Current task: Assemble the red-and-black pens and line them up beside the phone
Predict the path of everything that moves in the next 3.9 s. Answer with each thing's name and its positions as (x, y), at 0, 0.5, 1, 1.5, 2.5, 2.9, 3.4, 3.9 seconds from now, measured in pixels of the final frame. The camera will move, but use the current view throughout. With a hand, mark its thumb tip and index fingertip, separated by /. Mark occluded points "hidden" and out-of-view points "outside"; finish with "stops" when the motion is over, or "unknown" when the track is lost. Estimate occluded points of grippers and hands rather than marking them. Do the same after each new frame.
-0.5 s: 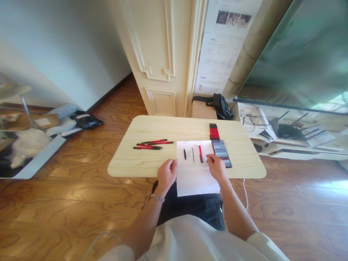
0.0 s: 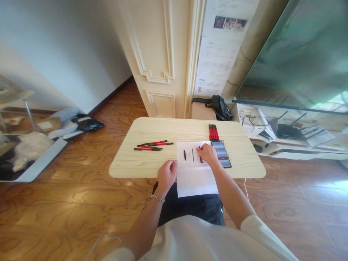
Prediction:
red-and-black pen (red barrel): (200, 154) (191, 157) (185, 158) (186, 159) (189, 165) (190, 168) (187, 166) (185, 164)
thin pen refill: (192, 155) (192, 155) (192, 155) (192, 155) (192, 155) (192, 155) (193, 154) (199, 148)
left hand: (177, 163)/(176, 169) (191, 160)/(191, 156) (187, 161)/(187, 160) (188, 162)/(188, 161) (192, 167)/(194, 165) (193, 170)/(195, 168) (189, 168)/(190, 166) (188, 167)/(189, 162)
right hand: (198, 148)/(202, 151) (193, 152)/(191, 153) (197, 154)/(197, 155) (201, 157)/(197, 154) (197, 158)/(194, 158) (194, 166)/(191, 162) (194, 152)/(196, 153) (197, 148)/(194, 146)

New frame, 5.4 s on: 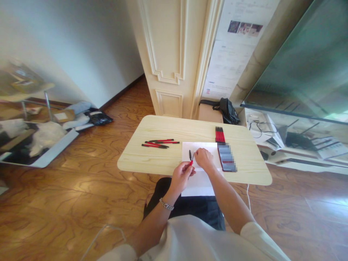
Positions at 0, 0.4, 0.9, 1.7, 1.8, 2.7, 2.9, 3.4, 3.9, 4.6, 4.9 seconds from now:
red-and-black pen (red barrel): (189, 165) (190, 165) (192, 166) (192, 166) (191, 165) (192, 166) (191, 165) (192, 165) (194, 167) (193, 174) (194, 175)
black pen grip tip: (190, 154) (190, 154) (190, 154) (190, 154) (190, 154) (203, 144) (202, 144) (197, 154) (198, 156) stops
left hand: (193, 167)/(193, 164) (194, 167)/(194, 164) (195, 168)/(195, 164) (194, 168)/(194, 165) (193, 168)/(193, 165) (195, 167)/(195, 165) (194, 168)/(194, 165) (194, 167)/(196, 165) (197, 168)/(194, 168) (197, 168)/(197, 169) (198, 169)/(198, 169)
right hand: (196, 153)/(197, 155) (201, 148)/(198, 147) (201, 147)/(199, 146) (197, 157)/(195, 158) (195, 157)/(193, 156) (204, 144)/(202, 143) (203, 145)/(201, 144) (197, 156)/(196, 153) (195, 158)/(197, 161) (198, 155)/(195, 154) (198, 156)/(196, 157)

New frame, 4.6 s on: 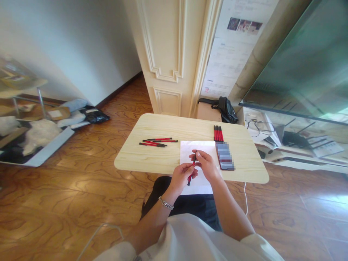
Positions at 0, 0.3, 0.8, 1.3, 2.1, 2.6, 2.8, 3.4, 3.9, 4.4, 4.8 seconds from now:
red-and-black pen (red barrel): (191, 173) (192, 174) (191, 172) (192, 172) (201, 154) (212, 152) (211, 152) (210, 151) (208, 145) (198, 143) (201, 143)
black pen grip tip: (195, 157) (195, 157) (194, 157) (194, 158) (189, 159) (203, 160) (203, 160) (201, 159) (199, 145) (188, 145) (190, 141)
left hand: (195, 167)/(196, 167) (196, 167)/(196, 168) (195, 167)/(195, 167) (196, 170)/(194, 170) (194, 163)/(193, 157) (187, 163)/(185, 159) (187, 164)/(185, 160) (188, 165)/(186, 161) (184, 155)/(186, 151) stops
right hand: (197, 154)/(193, 153) (196, 154)/(194, 156) (197, 154)/(192, 155) (194, 155)/(193, 159) (213, 147)/(209, 149) (220, 142)/(215, 147) (220, 142)/(214, 147) (219, 141)/(213, 147) (219, 138)/(209, 143) (200, 137)/(195, 141) (191, 140)/(193, 141)

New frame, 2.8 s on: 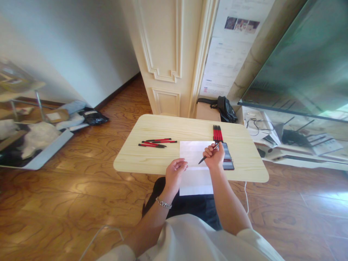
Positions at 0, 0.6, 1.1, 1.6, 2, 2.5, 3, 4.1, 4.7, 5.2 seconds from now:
red-and-black pen (red barrel): (211, 152) (210, 151) (207, 145) (198, 143) (200, 143) (195, 145) (199, 144) (211, 148) (198, 152) (208, 155)
black pen grip tip: (202, 160) (201, 159) (198, 145) (187, 145) (190, 142) (187, 144) (189, 142) (201, 154) (185, 149) (203, 143)
left hand: (187, 164)/(185, 160) (188, 166)/(186, 162) (184, 155)/(186, 151) (184, 155)/(186, 148) (184, 156)/(185, 149) (185, 156)/(185, 149) (184, 156)/(185, 149) (190, 162)/(190, 158) (194, 152)/(195, 150) (206, 151)/(209, 152)
right hand: (219, 142)/(213, 147) (218, 141)/(213, 146) (219, 137)/(209, 143) (199, 137)/(195, 141) (190, 141)/(192, 142) (189, 144)/(188, 145) (192, 142)/(192, 144) (222, 140)/(211, 147) (208, 153)/(206, 154) (210, 156)/(208, 155)

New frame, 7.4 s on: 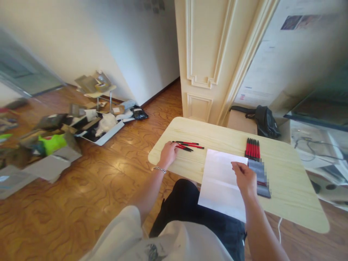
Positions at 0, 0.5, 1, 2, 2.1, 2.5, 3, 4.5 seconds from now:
red-and-black pen (red barrel): (181, 146) (181, 147) (221, 178) (225, 172) (225, 172) (225, 172) (225, 174) (220, 183)
black pen grip tip: hidden hidden (222, 161) (225, 161) (225, 161) (225, 161) (225, 160) (225, 170)
left hand: (178, 148)/(180, 146) (178, 150)/(178, 151) (223, 176)/(223, 179) (208, 169)/(208, 168) (208, 169)/(207, 168) (207, 170)/(207, 169) (207, 170)/(207, 168) (224, 177)/(224, 185)
right hand: (234, 164)/(232, 164) (233, 169)/(231, 169) (222, 171)/(219, 169) (229, 169)/(228, 169) (232, 171)/(230, 171) (231, 167)/(229, 167) (222, 161)/(227, 163) (228, 164)/(223, 166)

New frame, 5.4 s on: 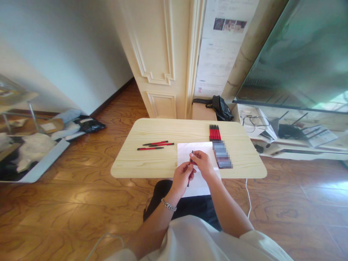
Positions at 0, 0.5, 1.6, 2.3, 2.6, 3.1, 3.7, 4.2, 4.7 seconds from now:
red-and-black pen (red barrel): (190, 170) (190, 171) (189, 173) (182, 177) (183, 177) (188, 177) (185, 178) (191, 179) (189, 180)
thin pen refill: hidden hidden hidden (184, 161) (184, 161) (191, 160) (187, 162) (196, 157) (195, 154)
left hand: (193, 165)/(195, 165) (192, 165)/(195, 165) (192, 166)/(194, 165) (184, 168)/(186, 166) (185, 167)/(187, 165) (191, 168)/(194, 167) (188, 169)/(190, 167) (195, 170)/(197, 168) (192, 170)/(194, 167)

